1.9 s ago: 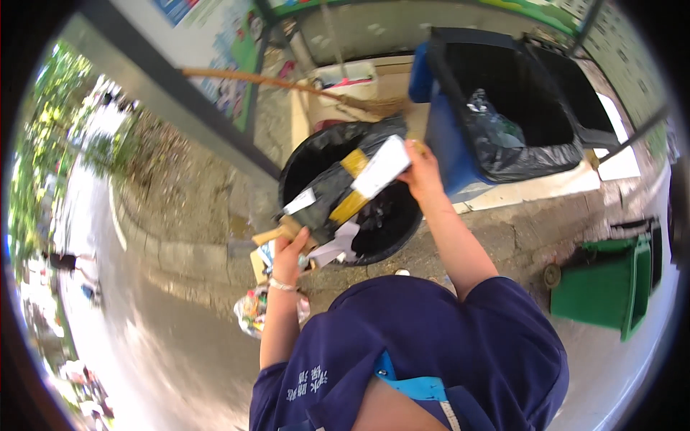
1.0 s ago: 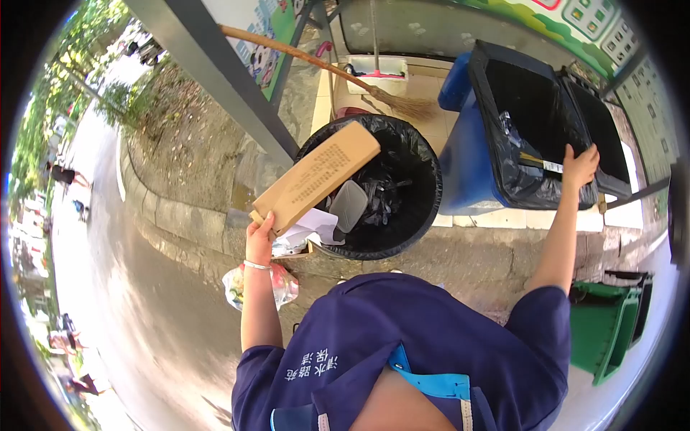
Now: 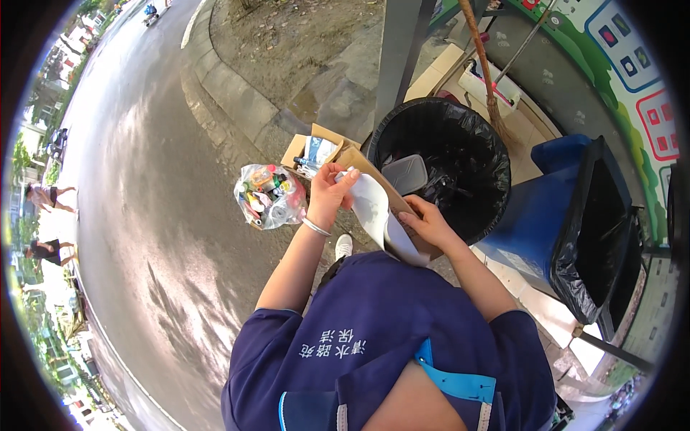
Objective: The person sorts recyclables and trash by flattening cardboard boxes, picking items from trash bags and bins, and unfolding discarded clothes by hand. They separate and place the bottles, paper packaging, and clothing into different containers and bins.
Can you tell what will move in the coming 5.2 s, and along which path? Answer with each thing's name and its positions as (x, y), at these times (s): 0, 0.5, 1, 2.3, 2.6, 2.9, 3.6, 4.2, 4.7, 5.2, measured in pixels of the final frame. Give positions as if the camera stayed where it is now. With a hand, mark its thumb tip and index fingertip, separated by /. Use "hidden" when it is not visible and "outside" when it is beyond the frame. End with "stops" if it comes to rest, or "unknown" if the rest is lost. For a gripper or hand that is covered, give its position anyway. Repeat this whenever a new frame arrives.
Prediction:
long flat brown cardboard box: (386, 199) (378, 204) (331, 178) (360, 198) (353, 202) (341, 211) (365, 198) (357, 210) (367, 208) (361, 207)
white paper sheets: (377, 213) (362, 216) (325, 199) (351, 213) (344, 216) (336, 229) (358, 216) (349, 226) (360, 222) (354, 217)
translucent plastic food container: (404, 175) (404, 175) (404, 175) (404, 175) (404, 170) (389, 177) (411, 182) (391, 161) stops
small filled black trash bag: (442, 183) (442, 183) (442, 183) (442, 183) (442, 183) (442, 183) (442, 183) (429, 192) (429, 170) (415, 180)
left hand: (355, 170)/(350, 171) (338, 185)/(328, 175) (328, 182)/(329, 183) (361, 216)/(351, 211) (356, 219)/(342, 211) (346, 229)/(333, 222) (368, 218)/(359, 212) (360, 229)/(348, 220) (370, 225)/(360, 216) (365, 222)/(354, 212)
right hand: (399, 218)/(400, 203) (399, 235)/(396, 212) (342, 232)/(346, 205) (459, 185)/(459, 184) (419, 168)/(427, 159) (401, 183)/(403, 177) (419, 189)/(426, 182) (432, 188)/(447, 187) (406, 186)/(404, 180) (389, 197)/(388, 191)

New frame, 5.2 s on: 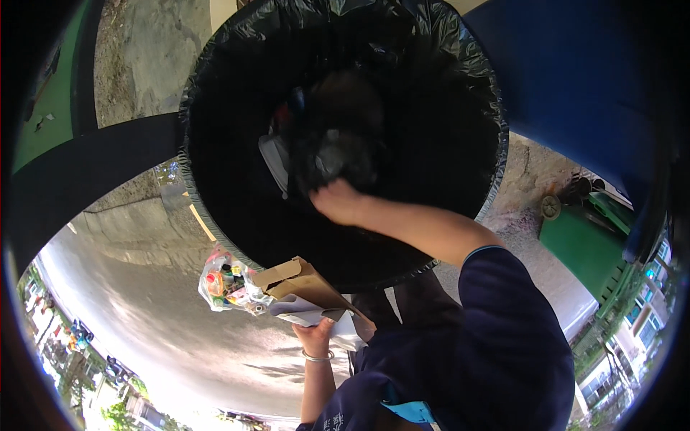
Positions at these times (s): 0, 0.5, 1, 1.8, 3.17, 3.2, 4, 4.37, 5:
long flat brown cardboard box: (310, 291) (296, 279) (298, 253) (286, 288) (274, 222) (270, 224) (282, 212) (275, 215) (269, 270)
white paper sheets: (315, 318) (303, 304) (315, 295) (306, 329) (275, 260) (273, 261) (287, 258) (279, 260) (279, 309)
translucent plastic food container: (275, 163) (275, 163) (275, 163) (275, 163) (327, 142) (328, 145) hidden hidden hidden
small filled black trash bag: (334, 149) (319, 132) (355, 262) hidden hidden hidden hidden hidden hidden
handful of wrappers and plastic litter: hidden hidden (327, 105) (327, 105) (327, 105) (327, 105) (327, 105) (327, 105) (357, 95)
left hand: (331, 315)/(309, 300) (322, 295)/(292, 285) (320, 285)/(304, 277) (316, 323)/(297, 308) (293, 268)/(251, 241) (292, 266)/(250, 238) (300, 248)/(258, 224) (293, 262)/(255, 231) (298, 279)/(257, 264)
right hand: (326, 205)/(317, 195) (333, 156)/(354, 122) (342, 170)/(346, 142) unknown

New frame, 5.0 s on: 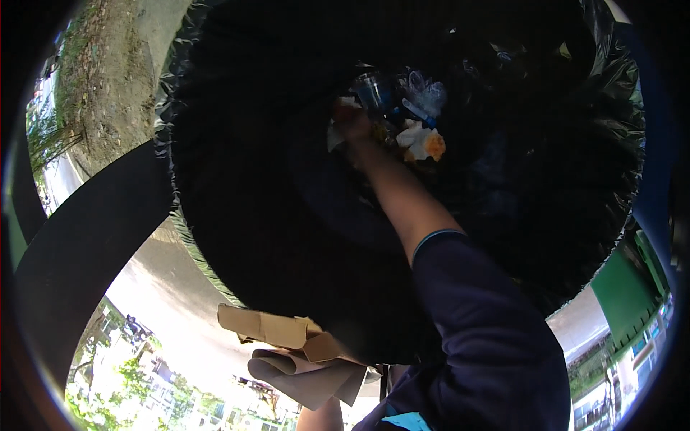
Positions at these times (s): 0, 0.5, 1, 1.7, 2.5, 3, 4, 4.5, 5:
long flat brown cardboard box: (293, 336) (275, 353) (271, 346) (299, 287) outside outside outside outside hidden
white paper sheets: (307, 379) (295, 392) (288, 387) (311, 329) outside outside outside outside outside
handful of wrappers and plastic litter: (383, 108) (368, 127) (350, 137) (660, 150) hidden hidden hidden hidden hidden
left hand: (327, 348)/(278, 328) (311, 348)/(263, 331) (313, 350)/(262, 332) (321, 330)/(285, 311) outside outside outside outside unknown
right hand: (334, 123)/(343, 115) (345, 123)/(364, 103) (344, 131)/(355, 110) unknown

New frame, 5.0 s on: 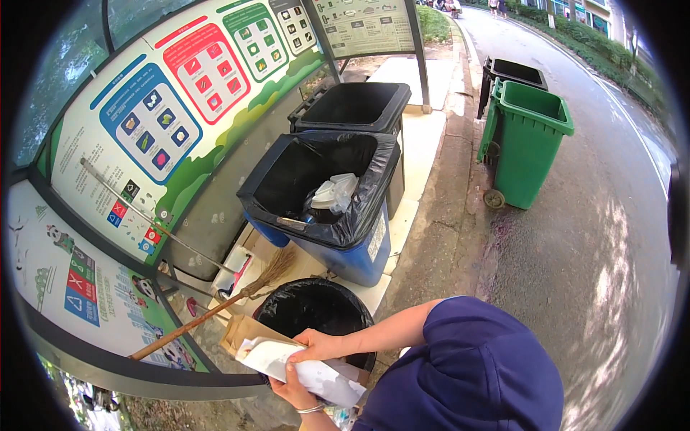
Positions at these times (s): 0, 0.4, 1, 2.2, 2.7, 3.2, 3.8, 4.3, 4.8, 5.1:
long flat brown cardboard box: (282, 345) (285, 354) (290, 339) (306, 339) (334, 381) (328, 378) (353, 410) outside outside outside
white paper sheets: (305, 371) (301, 372) (306, 353) (326, 364) (346, 412) (346, 406) (357, 423) outside outside outside
left hand: (286, 365)/(276, 358) (259, 363)/(251, 354) (309, 365)/(300, 354) (327, 372)/(323, 361) (325, 384)/(320, 370) (334, 383)/(321, 373) (363, 417)/(357, 421) outside outside outside
right hand: (291, 362)/(288, 357) (305, 372)/(300, 360) (308, 350)/(302, 341) (314, 353)/(298, 349) (351, 373)/(335, 387) (326, 373)/(314, 364) (340, 408)/(331, 402) outside (356, 430)/(346, 422) (351, 413)/(333, 409)

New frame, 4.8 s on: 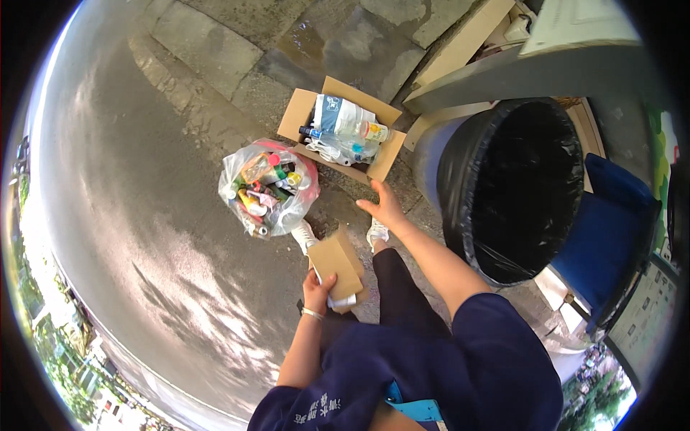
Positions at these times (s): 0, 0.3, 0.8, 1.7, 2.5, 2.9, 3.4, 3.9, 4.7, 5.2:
long flat brown cardboard box: (336, 265) (330, 284) (322, 278) (366, 225) (333, 234) (308, 231) (304, 163) (266, 198) (275, 164) hidden
white paper sheets: (341, 300) (325, 309) (315, 304) (350, 259) (334, 270) (303, 266) (296, 178) (257, 217) hidden hidden
clear plastic bottle with blue label: (334, 139) (334, 139) (344, 167) (631, 300) hidden hidden hidden hidden hidden hidden
clear plastic bag of recyclables: (268, 189) (268, 189) (268, 189) (268, 189) (268, 189) (268, 189) (258, 176) (275, 181) (264, 173) (267, 172)
left hand: (336, 275)/(332, 267) (329, 288)/(324, 283) (320, 282)/(315, 275) (364, 230)/(356, 214) (329, 241)/(328, 230) (290, 242)/(289, 233) (257, 154)/(257, 147) (278, 152)/(277, 152) (270, 151)/(272, 150) (274, 144)/(275, 144)
right hand: (359, 203)/(372, 181) (362, 163)/(373, 137) (351, 189)/(358, 181) (613, 315)/(613, 325) (374, 241)/(389, 216) (315, 236)/(321, 218) (313, 158)/(317, 155) (275, 195)/(281, 189) (273, 164)/(284, 168) (267, 160)/(272, 154)

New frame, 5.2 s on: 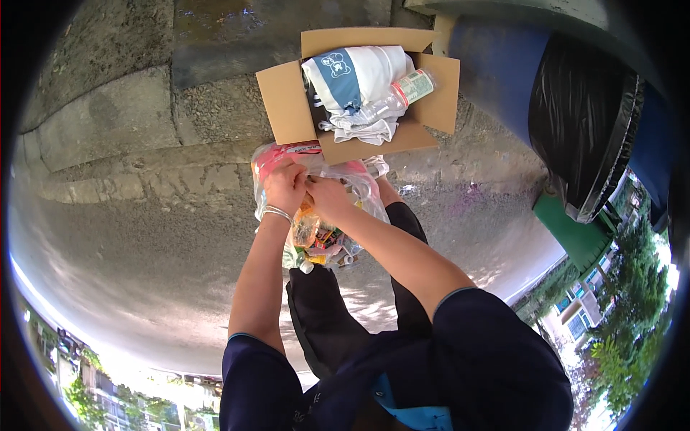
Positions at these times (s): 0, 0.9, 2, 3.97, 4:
small clear bottle with pale label: (405, 92) (418, 79) (349, 199) hidden hidden
white garment with blue and dark panels: (358, 86) (358, 86) (358, 86) (449, 175) (451, 182)
left hand: (301, 172)/(301, 170) (333, 191)/(330, 152) (322, 170)/(323, 167) (436, 251)/(416, 199) (442, 256)/(423, 200)
right hand: (305, 193)/(304, 180) (390, 87)/(417, 92) (353, 213)/(355, 183) (498, 205)/(493, 193) (495, 211)/(489, 199)

